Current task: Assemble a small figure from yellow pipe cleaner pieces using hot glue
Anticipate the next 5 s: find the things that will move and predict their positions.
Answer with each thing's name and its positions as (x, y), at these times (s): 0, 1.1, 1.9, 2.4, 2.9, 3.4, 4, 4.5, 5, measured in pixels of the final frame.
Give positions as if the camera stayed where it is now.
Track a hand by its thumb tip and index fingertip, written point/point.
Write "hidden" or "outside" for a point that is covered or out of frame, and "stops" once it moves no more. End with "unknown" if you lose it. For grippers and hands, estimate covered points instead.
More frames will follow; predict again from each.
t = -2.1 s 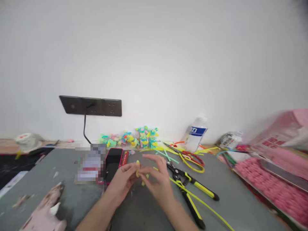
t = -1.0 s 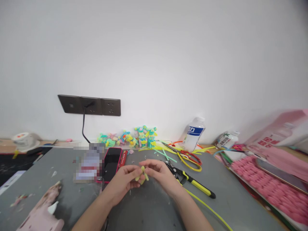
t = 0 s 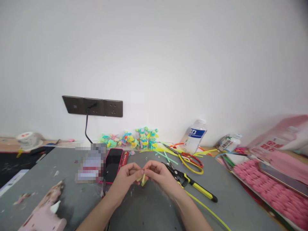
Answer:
short folded yellow pipe cleaner piece: (144, 177) (142, 166) (143, 168) (144, 168) (142, 169) (143, 167) (144, 171) (142, 173) (140, 176)
long yellow pipe cleaner: (195, 199) (195, 199) (195, 199) (195, 199) (195, 199) (181, 189) (189, 188) (184, 186) (183, 184)
left hand: (146, 170)/(143, 176) (141, 167)/(142, 165) (140, 167)/(141, 170) (140, 170)/(139, 171) (140, 168)/(140, 171) (138, 167)/(139, 171) (139, 169)/(141, 172) (142, 172)/(143, 172) (139, 169)/(140, 175)
right hand: (144, 170)/(144, 172) (144, 165)/(144, 168) (145, 166)/(149, 176) (147, 164)/(147, 174) (145, 166)/(149, 175) (160, 168)/(164, 172) (154, 163)/(151, 161) (149, 170)/(150, 174) (149, 168)/(150, 173)

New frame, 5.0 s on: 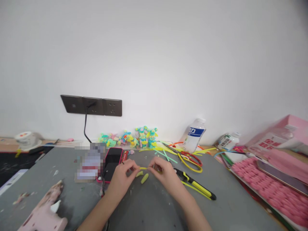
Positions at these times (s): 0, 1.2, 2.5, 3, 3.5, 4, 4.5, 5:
long yellow pipe cleaner: (182, 182) (174, 159) (195, 191) stops
pink hot glue gun: (45, 212) (45, 212) (32, 227) (30, 190) (117, 145) (110, 167) outside (37, 196)
left hand: (139, 168)/(139, 174) (138, 164)/(142, 174) (138, 169)/(131, 179) (141, 169)/(139, 164) (124, 171)/(129, 166) (111, 184)/(120, 175) outside/(16, 192) (31, 213)/(32, 222)
right hand: (148, 167)/(149, 171) (151, 161)/(150, 164) outside/(64, 223) (63, 200)/(65, 205) (121, 184)/(109, 182) (118, 194)/(114, 209) (106, 223)/(103, 210) (129, 196)/(125, 190)

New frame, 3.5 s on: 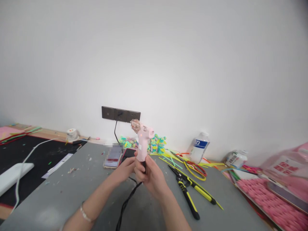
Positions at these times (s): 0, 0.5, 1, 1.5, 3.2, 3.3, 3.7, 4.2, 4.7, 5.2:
long yellow pipe cleaner: (192, 180) (192, 180) (192, 180) (192, 180) (192, 180) (195, 178) (187, 170) (175, 170) (174, 159) (172, 157)
pink hot glue gun: (143, 137) (135, 153) (80, 144) (89, 166) (87, 174) stops
left hand: (142, 160)/(144, 158) (136, 162)/(139, 161) (80, 155)/(87, 156) (88, 173)/(85, 181) unknown
right hand: (146, 156)/(137, 158) (140, 168)/(135, 181) (131, 185)/(128, 180) (144, 179)/(140, 175) (174, 160)/(173, 160) (171, 160)/(170, 161) (166, 160)/(164, 161) (155, 161)/(153, 162) stops

